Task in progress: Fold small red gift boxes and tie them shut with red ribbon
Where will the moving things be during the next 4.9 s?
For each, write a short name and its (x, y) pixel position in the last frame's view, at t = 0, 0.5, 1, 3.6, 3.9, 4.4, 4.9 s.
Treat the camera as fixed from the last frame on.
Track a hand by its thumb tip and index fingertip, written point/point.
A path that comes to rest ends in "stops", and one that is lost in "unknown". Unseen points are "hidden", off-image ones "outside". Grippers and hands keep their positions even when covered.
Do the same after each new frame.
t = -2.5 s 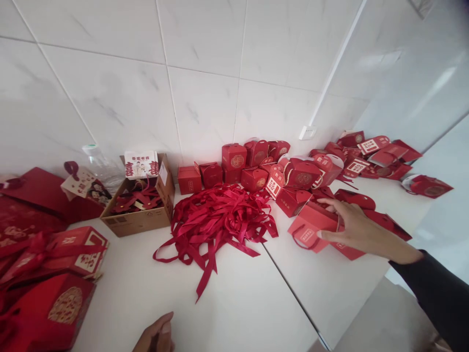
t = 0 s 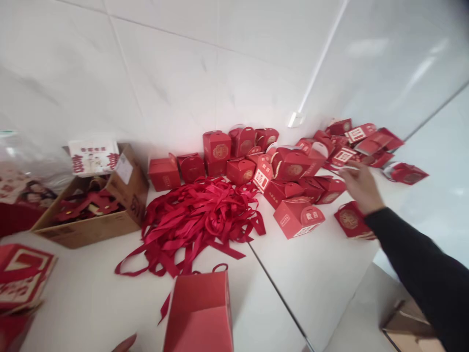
red gift box with rounded flaps and cord handles: (199, 315) (199, 315) (199, 315) outside outside outside outside
red satin ribbon: hidden hidden hidden (199, 333) (205, 332) (199, 342) (190, 340)
dark red gift box with gold emblem: (353, 219) (347, 213) (333, 203) (333, 203) hidden hidden hidden
right hand: (334, 169)/(339, 162) (354, 205)/(360, 202) (340, 189)/(359, 182) (194, 330)/(193, 346) (198, 326)/(207, 344) (193, 334)/outside (180, 340)/outside

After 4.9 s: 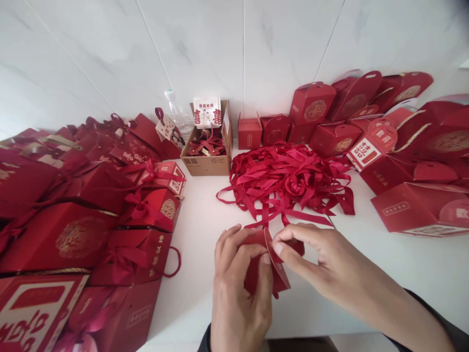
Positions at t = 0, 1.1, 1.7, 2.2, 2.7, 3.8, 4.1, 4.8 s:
red gift box with rounded flaps and cord handles: (265, 262) (252, 265) (257, 264) (257, 264) (257, 264) (257, 282) (245, 282) (274, 280)
red satin ribbon: (282, 246) (248, 264) (234, 263) (206, 267) (252, 255) (223, 249) (234, 196) (235, 271)
left hand: (259, 256)/(268, 255) (231, 277)/(218, 250) (213, 260)/(218, 262) (112, 249)/(104, 250) (217, 278)/(219, 264) (208, 212)/(215, 216) (220, 209)/(209, 223) (220, 245)/(240, 240)
right hand: (275, 242)/(272, 252) (249, 259)/(254, 273) (262, 238)/(255, 237) (281, 233)/(290, 259) (289, 230)/(293, 240) (293, 207)/(279, 216) (269, 213)/(251, 208) (276, 233)/(264, 226)

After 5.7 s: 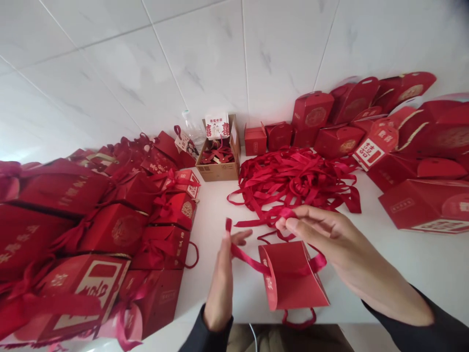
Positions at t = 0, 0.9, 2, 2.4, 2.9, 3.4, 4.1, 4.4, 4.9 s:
red gift box with rounded flaps and cord handles: (292, 276) (292, 276) (292, 276) (297, 280) (297, 282) (285, 283) (292, 279) stops
red satin ribbon: (270, 269) (269, 238) (293, 263) (284, 257) (284, 255) (280, 273) (282, 274) (282, 273) (286, 271)
left hand: (226, 228)/(250, 229) (277, 232)/(287, 272) (286, 244)/(293, 251) (273, 243)/(286, 238) (270, 257)/(277, 252) (234, 262)/(239, 274) (258, 263)/(258, 284) (243, 265)/(252, 280) (252, 266)/(257, 269)
right hand: (284, 219)/(279, 218) (281, 228)/(273, 223) (300, 251)/(303, 267) (283, 246)/(271, 247) (299, 239)/(300, 249) (328, 267)/(325, 269) (313, 274)/(310, 277) (316, 273)/(316, 278) (324, 272)/(313, 265)

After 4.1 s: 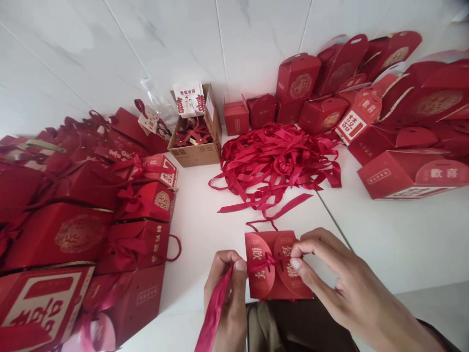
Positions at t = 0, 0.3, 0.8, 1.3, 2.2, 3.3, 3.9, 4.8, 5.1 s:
red gift box with rounded flaps and cord handles: (277, 265) (277, 264) (279, 266) (277, 266) (277, 269) (274, 279) stops
red satin ribbon: (267, 262) (267, 260) (270, 260) (271, 258) (272, 261) (270, 264) (270, 256) (272, 255) (271, 252)
left hand: (240, 255)/(242, 275) (225, 258)/(236, 270) (233, 260)/(241, 260) (236, 242)/(229, 279) (253, 267)/(257, 275) (237, 257)/(232, 262) (269, 251)/(260, 237) (265, 267)/(264, 239) (271, 253)/(272, 261)
right hand: (297, 258)/(294, 260) (301, 257)/(300, 261) (308, 256)/(298, 250) (309, 239)/(303, 230) (305, 258)/(307, 262) (306, 259)/(306, 267) (280, 259)/(264, 241) (278, 247)/(275, 252) (279, 244)/(273, 244)

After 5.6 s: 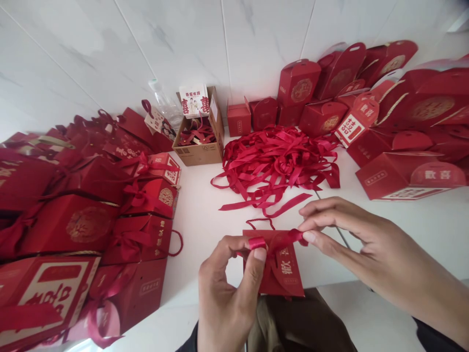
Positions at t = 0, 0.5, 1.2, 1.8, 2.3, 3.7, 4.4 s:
red gift box with rounded flaps and cord handles: (274, 263) (278, 267) (283, 268) (281, 269) (279, 269) (276, 271) (272, 271)
red satin ribbon: (276, 243) (273, 244) (268, 255) (265, 249) (273, 256) (270, 259) (269, 255)
left hand: (259, 244)/(259, 250) (272, 230)/(265, 241) (280, 256)/(282, 252) (268, 228)/(281, 250) (274, 242)/(271, 242) (254, 253)/(272, 250) (251, 254)/(252, 246)
right hand: (302, 230)/(302, 237) (287, 249)/(292, 257) (268, 239)/(261, 245) (273, 229)/(274, 235) (283, 254)/(280, 258) (273, 260)/(280, 262) (274, 244)/(274, 252)

